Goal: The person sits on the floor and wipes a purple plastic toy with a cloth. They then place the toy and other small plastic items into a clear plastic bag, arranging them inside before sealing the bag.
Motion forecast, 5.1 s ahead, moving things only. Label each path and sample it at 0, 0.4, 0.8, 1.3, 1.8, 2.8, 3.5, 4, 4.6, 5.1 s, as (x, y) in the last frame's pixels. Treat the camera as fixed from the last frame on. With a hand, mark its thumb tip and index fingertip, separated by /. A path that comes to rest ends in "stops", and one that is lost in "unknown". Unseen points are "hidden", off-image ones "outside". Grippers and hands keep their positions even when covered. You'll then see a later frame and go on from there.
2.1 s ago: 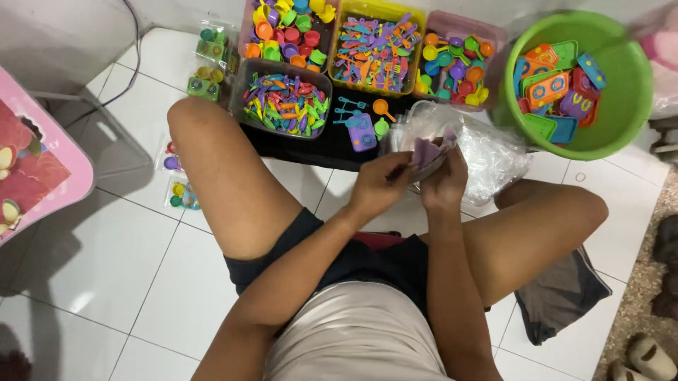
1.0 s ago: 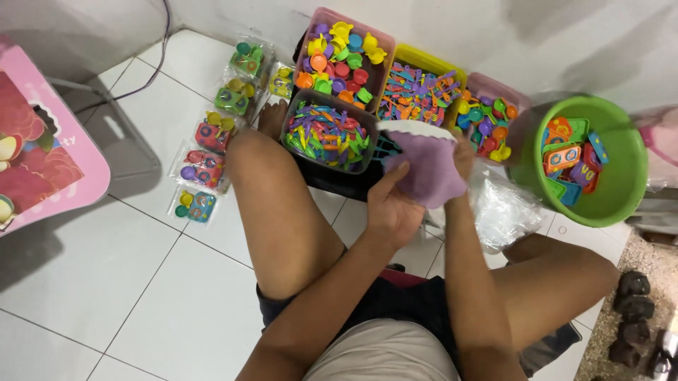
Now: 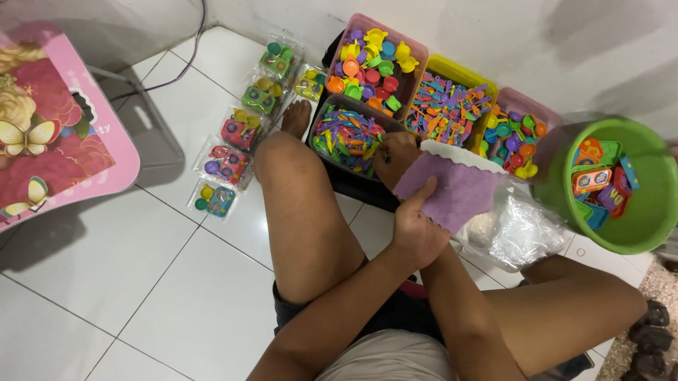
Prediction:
purple cloth with white edge: (453, 185) (429, 182) (438, 206) (432, 210) (433, 214) (428, 206) (435, 210) (430, 208) (424, 200) (426, 202)
left hand: (428, 179)/(442, 169) (434, 183)/(435, 168) (464, 199)/(445, 210) (463, 204)/(437, 217) (457, 207)/(436, 217) (432, 210)/(433, 215) (439, 204)/(441, 208) (447, 198)/(447, 198) (422, 199)/(427, 197) (423, 201)/(430, 199)
right hand: (418, 182)/(448, 183) (438, 185)/(444, 185) (445, 227)/(444, 227) (449, 228)/(446, 226) (440, 228)/(440, 226) (445, 232)/(436, 229) (446, 230)/(438, 225) (451, 221)/(447, 220) (443, 228)/(439, 228) (453, 225)/(452, 225)

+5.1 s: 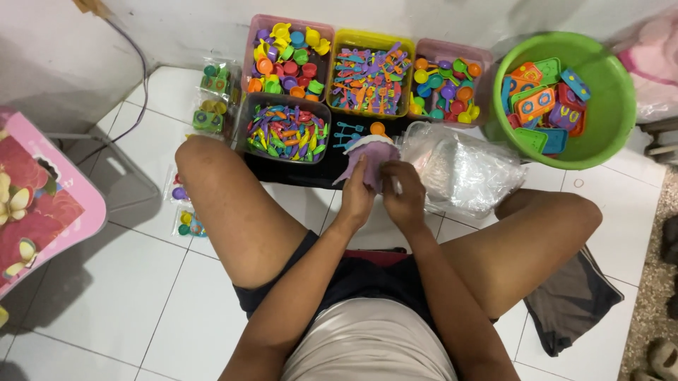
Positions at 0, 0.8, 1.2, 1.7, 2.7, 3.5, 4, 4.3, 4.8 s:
left hand: (361, 158)/(373, 155) (369, 163)/(382, 168) (367, 164)/(381, 170) (370, 167)/(380, 163) (372, 160)/(382, 169) (371, 163)/(385, 187) (375, 186)/(365, 160) (367, 150)/(383, 170) (357, 159)/(363, 155)
right hand: (385, 171)/(380, 171) (384, 170)/(381, 167) (386, 172)/(384, 170) (389, 170)/(386, 167) (387, 171)/(383, 168) (382, 171)/(378, 170) (381, 175)/(374, 173) (377, 178)/(371, 173) (383, 154)/(381, 152)

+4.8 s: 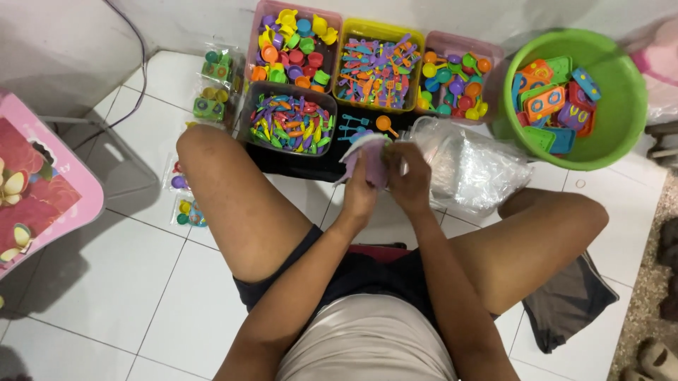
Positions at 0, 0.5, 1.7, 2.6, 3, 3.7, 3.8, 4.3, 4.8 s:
purple cloth with white edge: (366, 158) (260, 23) (242, 21) (383, 152) (376, 177) (374, 183) stops
small purple plastic toy: hidden hidden (300, 104) (385, 156) (384, 184) (382, 195) (383, 195) (383, 197) hidden
small green plastic toy: (388, 155) (382, 139) (372, 133) stops
left hand: (362, 157)/(367, 153) (200, 26)/outside (185, 20)/(224, 0) (363, 132)/(382, 136) (368, 204)/(364, 174) (370, 178)/(383, 190) (368, 179)/(383, 190) (371, 173)/(382, 190) (370, 173)/(382, 191)
right hand: (388, 153)/(386, 150) (377, 146)/(388, 132) (304, 111)/(306, 105) (386, 171)/(384, 164) (384, 190)/(385, 187) (387, 195)/(383, 195) (383, 199)/(379, 197) (384, 194)/(381, 189) (381, 204)/(377, 202)

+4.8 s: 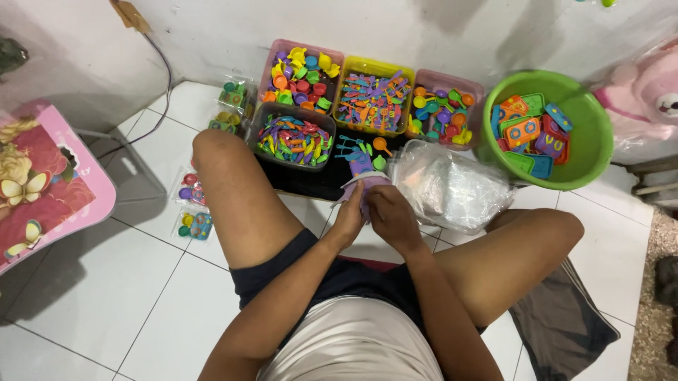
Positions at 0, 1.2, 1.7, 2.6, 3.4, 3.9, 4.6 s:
left hand: (361, 173)/(372, 194) (355, 183)/(368, 193) (364, 185)/(372, 193) (358, 174)/(371, 185) (360, 179)/(372, 189) (356, 171)/(371, 177) (365, 214)/(363, 184)
right hand: (370, 203)/(367, 200) (378, 199)/(375, 200) (384, 191)/(381, 191) (374, 203)/(374, 199) (377, 200)/(376, 199) (379, 205)/(379, 202) (379, 193)/(376, 192)

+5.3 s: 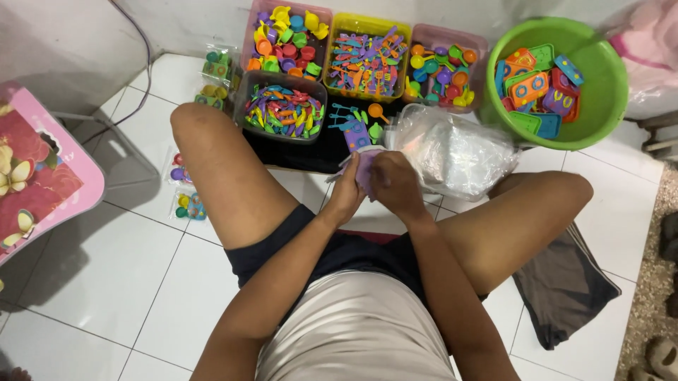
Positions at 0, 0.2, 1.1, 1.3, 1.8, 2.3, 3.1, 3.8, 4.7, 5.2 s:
left hand: (356, 163)/(368, 156) (350, 154)/(365, 161) (349, 144)/(363, 153) (344, 145)/(359, 154) (347, 140)/(358, 151) (345, 148)/(358, 157) (348, 152)/(361, 163) (358, 157)/(369, 167) (361, 149)/(369, 167) (364, 155)/(372, 175)

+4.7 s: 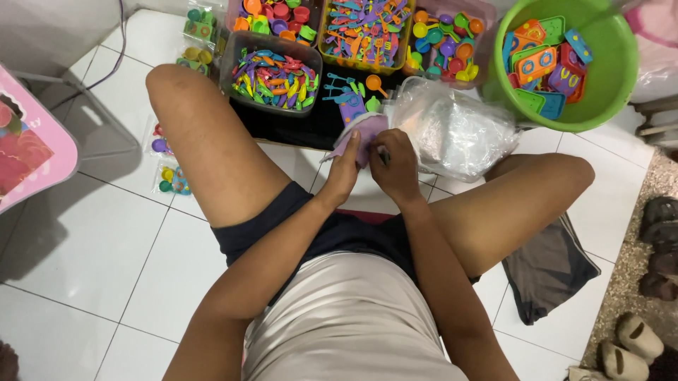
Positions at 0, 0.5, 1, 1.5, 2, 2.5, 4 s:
purple cloth with white edge: (363, 135) (359, 137) (358, 136) (362, 140) (358, 138) (328, 106) (251, 80)
small purple plastic toy: (372, 146) (370, 145) (369, 144) (376, 144) (391, 127) (407, 112) hidden
left hand: (361, 124)/(366, 144) (363, 131)/(370, 153) (361, 131)/(366, 153) (363, 124)/(370, 145) (364, 123)/(372, 152) (295, 100)/(315, 94) (284, 55)/(282, 73)
right hand: (373, 144)/(373, 146) (366, 143)/(368, 144) (372, 140)/(370, 145) (377, 142)/(378, 144) (367, 143)/(366, 145) (409, 114)/(415, 111) (392, 131)/(412, 116)

